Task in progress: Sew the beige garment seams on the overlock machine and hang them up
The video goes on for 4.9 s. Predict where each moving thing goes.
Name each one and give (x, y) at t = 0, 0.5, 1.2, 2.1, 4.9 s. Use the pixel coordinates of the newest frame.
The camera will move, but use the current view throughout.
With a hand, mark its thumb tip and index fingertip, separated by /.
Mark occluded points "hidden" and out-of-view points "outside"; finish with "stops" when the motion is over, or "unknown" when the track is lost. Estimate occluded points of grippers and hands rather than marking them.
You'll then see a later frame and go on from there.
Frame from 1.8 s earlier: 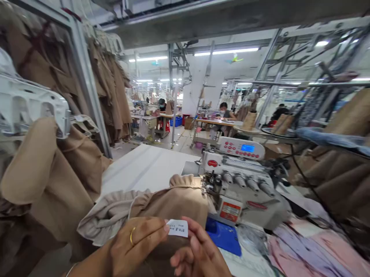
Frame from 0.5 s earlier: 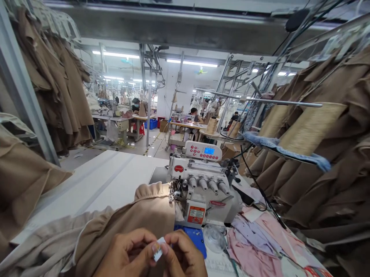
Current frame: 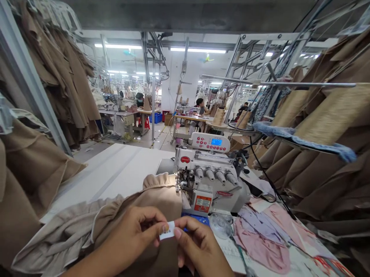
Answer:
small white care label: (167, 230) (169, 231) (173, 218) (180, 196) hidden
beige ruffled garment: (124, 215) (124, 215) (124, 215) (147, 230) (140, 210)
left hand: (171, 224)/(168, 235) (173, 226)/(170, 237) (168, 245)/(177, 231) (178, 201)/(180, 200) (152, 161)/(145, 167)
right hand: (174, 225)/(168, 232) (174, 226)/(170, 238) (177, 219)/(180, 226) (176, 223)/(178, 229) unknown

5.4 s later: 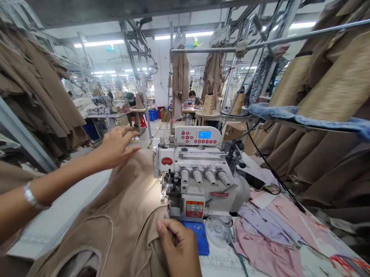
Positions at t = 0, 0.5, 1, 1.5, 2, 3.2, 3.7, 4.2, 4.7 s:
beige ruffled garment: (119, 223) (118, 209) (130, 214) (128, 210) (126, 207) (130, 196) (135, 198) (137, 192) (134, 198)
right hand: (160, 222)/(155, 233) (157, 237)/(160, 257) (149, 251)/(149, 262) unknown

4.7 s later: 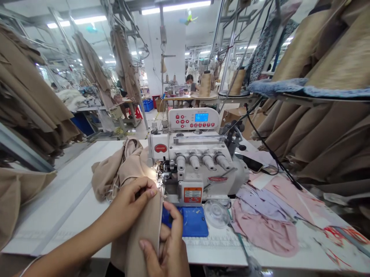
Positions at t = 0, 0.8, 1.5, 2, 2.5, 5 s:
beige ruffled garment: (127, 189) (130, 184) (126, 186) (126, 185) (126, 185) (107, 227)
left hand: (155, 189)/(156, 194) (150, 207)/(158, 197) (148, 206)/(162, 194) (150, 203)/(161, 191) (148, 203)/(159, 193) (108, 226)/(117, 190)
right hand: (144, 242)/(162, 206) (143, 240)/(145, 250) (153, 236)/(146, 248) (151, 233)/(147, 250) (150, 231)/(146, 247) unknown

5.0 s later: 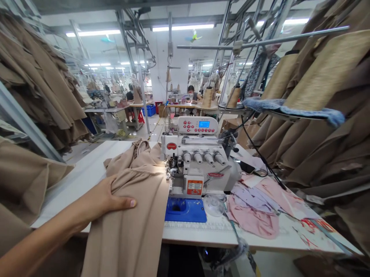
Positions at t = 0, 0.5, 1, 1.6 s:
beige ruffled garment: (134, 200) (140, 192) (144, 179) (139, 165)
left hand: (138, 197)/(139, 176) (141, 163)/(140, 158) (136, 127)/(130, 127) (160, 190)/(168, 187)

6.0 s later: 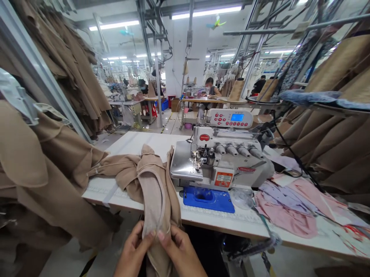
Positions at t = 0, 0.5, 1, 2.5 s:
beige ruffled garment: (149, 192) (149, 200) (150, 208) (152, 217)

